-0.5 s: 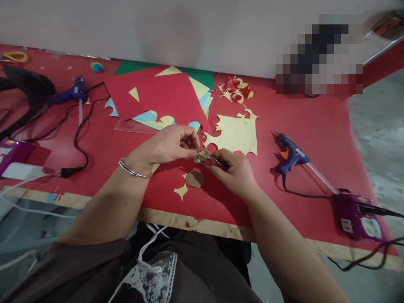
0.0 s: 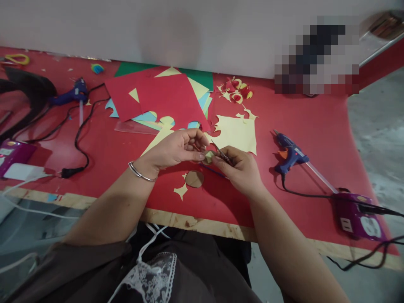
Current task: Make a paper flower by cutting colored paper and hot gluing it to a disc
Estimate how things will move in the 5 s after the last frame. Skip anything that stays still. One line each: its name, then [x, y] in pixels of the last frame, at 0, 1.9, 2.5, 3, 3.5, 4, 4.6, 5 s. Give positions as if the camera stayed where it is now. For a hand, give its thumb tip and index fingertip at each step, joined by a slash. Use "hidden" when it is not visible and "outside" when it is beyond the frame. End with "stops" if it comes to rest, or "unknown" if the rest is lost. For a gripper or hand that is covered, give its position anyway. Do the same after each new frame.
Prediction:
small thread snips: [222, 155] [251, 139] [243, 139] [241, 140] [239, 147] [236, 148] [235, 149] [239, 145]
small cardboard disc with yellow patch: [209, 157] [233, 137] [225, 142] [223, 144] [219, 142] stops
yellow paper sheet with scalloped edges: [235, 134] [207, 115] [213, 127] [213, 130] [210, 128] [211, 130] [213, 119] [214, 125]
left hand: [210, 160]/[206, 147] [203, 115]/[195, 120] [217, 147]/[206, 146] [216, 147]/[204, 151] [218, 142]/[208, 148] [214, 146]/[205, 148] [221, 143]/[207, 152] [225, 141]/[213, 150]
right hand: [211, 158]/[216, 164] [236, 139]/[246, 148] [228, 140]/[232, 147] [225, 143]/[230, 149] [221, 151]/[228, 141] [219, 152]/[227, 141] [219, 154]/[226, 141] [222, 147]/[233, 138]

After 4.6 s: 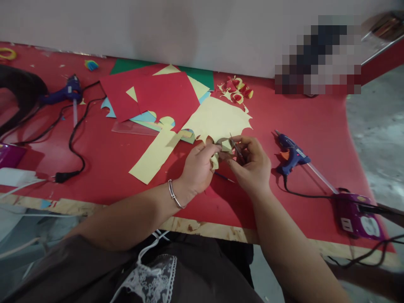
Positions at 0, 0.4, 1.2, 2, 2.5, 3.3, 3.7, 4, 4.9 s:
small thread snips: [239, 151] [243, 147] [245, 144] [243, 144] [245, 143] [240, 149] stops
small cardboard disc with yellow patch: [225, 146] [224, 144] [227, 147] [226, 149] [215, 128] [230, 142] stops
yellow paper sheet with scalloped edges: [218, 120] [218, 127] [221, 119] [214, 135] [202, 121] [210, 133] [211, 132] [208, 131] [208, 126]
left hand: [225, 145]/[210, 155] [229, 144]/[217, 152] [231, 138]/[223, 142] [237, 143]/[225, 146] [224, 121]/[215, 124] [235, 138]/[227, 139] [235, 137]/[228, 140] [234, 137]/[228, 140] [242, 138]/[228, 138]
right hand: [222, 156]/[229, 143] [226, 149]/[237, 139] [229, 152]/[236, 142] [228, 152]/[231, 145] [251, 145]/[233, 151] [243, 145]/[239, 166] [246, 144]/[243, 167] [248, 143]/[243, 166] [244, 144]/[238, 162]

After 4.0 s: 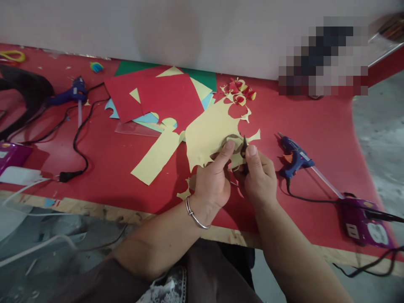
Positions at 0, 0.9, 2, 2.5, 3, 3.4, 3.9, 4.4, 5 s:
small thread snips: [244, 151] [243, 153] [243, 153] [238, 153] [235, 149] [233, 150] stops
small cardboard disc with yellow patch: [233, 144] [234, 144] [231, 144] [226, 145] [221, 145] [220, 146] [218, 146] [217, 146] [216, 142]
yellow paper sheet with scalloped edges: [210, 133] [210, 129] [212, 127] [211, 125] [219, 131] [223, 134] [225, 134] [225, 135] [221, 129]
left hand: [236, 140]/[231, 143] [244, 141]/[230, 141] [239, 139]/[231, 138] [234, 139]/[227, 143] [232, 142]/[225, 146] [231, 143]/[223, 147] [232, 146]/[223, 148] [230, 145]/[220, 149] [228, 143]/[217, 146]
right hand: [250, 146]/[245, 169] [246, 147]/[240, 165] [245, 145]/[242, 168] [238, 146]/[237, 166] [235, 148]/[238, 168] [235, 148]/[240, 169] [233, 149]/[237, 169] stops

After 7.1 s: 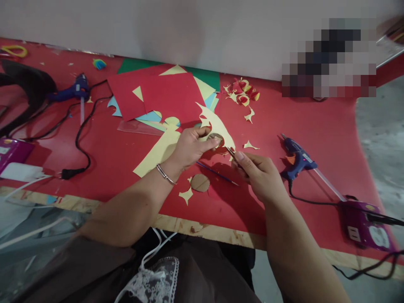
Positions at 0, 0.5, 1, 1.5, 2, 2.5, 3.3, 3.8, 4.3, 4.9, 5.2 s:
small thread snips: [233, 155] [235, 154] [230, 156] [234, 158] [234, 155] [231, 155] [232, 159] [243, 152] [256, 148] [244, 153] [241, 153]
small cardboard disc with yellow patch: [215, 141] [219, 147] [216, 147] [219, 152] [224, 154] [224, 154] [222, 157] [224, 156] [233, 152] [225, 142] [224, 140]
yellow paper sheet with scalloped edges: [216, 125] [222, 131] [225, 130] [240, 129] [247, 129] [247, 130] [235, 132] [227, 135] [241, 137] [242, 131] [243, 127]
left hand: [224, 141]/[215, 144] [228, 149]/[220, 152] [224, 149]/[216, 149] [230, 156]/[223, 154] [234, 161]/[225, 159] [235, 161]/[226, 159] [226, 163]/[223, 160] [232, 162]/[222, 152] [229, 134]/[230, 145] [236, 144]/[222, 145] [233, 140]/[224, 144]
right hand: [235, 151]/[236, 172] [237, 150]/[237, 170] [231, 153]/[241, 173] [233, 151]/[238, 172] [234, 150]/[238, 171] [233, 151]/[240, 172] [229, 156]/[236, 173] [230, 158]/[233, 165] [238, 155]/[239, 158] [247, 146]/[232, 161] [245, 145]/[232, 165]

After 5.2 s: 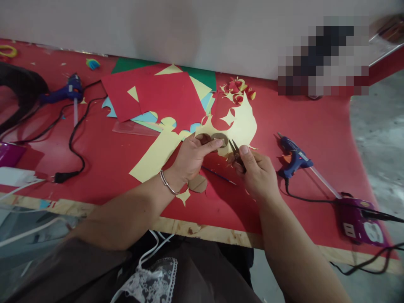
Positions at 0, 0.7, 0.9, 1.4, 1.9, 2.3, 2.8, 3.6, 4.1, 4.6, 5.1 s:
small cardboard disc with yellow patch: [220, 141] [227, 149] [227, 149] [228, 149] [226, 150] [224, 150] [224, 150] [223, 152] stops
yellow paper sheet with scalloped edges: [239, 127] [239, 129] [237, 129] [240, 132] [241, 143] [238, 147] [235, 154] [231, 168] [231, 171] [221, 182] [219, 182]
left hand: [229, 141]/[220, 144] [237, 149]/[229, 149] [238, 149]/[231, 149] [237, 149]/[228, 151] [235, 151]/[220, 152] [234, 154]/[217, 151] [233, 154]/[219, 152] [231, 155]/[222, 152] [231, 157]/[221, 154] [231, 156]/[227, 154] [229, 157]/[225, 156]
right hand: [241, 145]/[229, 165] [242, 145]/[233, 167] [242, 145]/[232, 167] [241, 145]/[235, 168] [238, 147]/[236, 168] [236, 148]/[235, 168] [236, 148]/[235, 167] [234, 150]/[238, 169] stops

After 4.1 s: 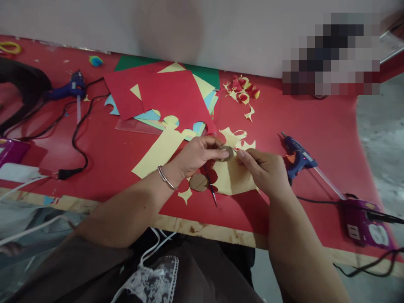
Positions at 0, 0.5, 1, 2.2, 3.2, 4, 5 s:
small thread snips: [236, 151] [236, 153] [236, 154] [235, 152] [243, 154] [252, 146] [217, 168]
small cardboard disc with yellow patch: [226, 152] [226, 152] [225, 151] [221, 151] [196, 156] hidden [189, 160]
yellow paper sheet with scalloped edges: [234, 170] [223, 181] [222, 181] [221, 184] [223, 182] [229, 182] [180, 112]
left hand: [235, 156]/[225, 153] [235, 155]/[230, 153] [233, 156]/[229, 155] [225, 156]/[221, 158] [199, 154]/[196, 157] [222, 170]/[222, 166] [166, 111]/[160, 95]
right hand: [238, 151]/[242, 169] [238, 152]/[244, 170] [237, 152]/[243, 169] [236, 150]/[240, 167] [235, 155]/[238, 160] [245, 148]/[246, 155] [216, 168]/[218, 170]

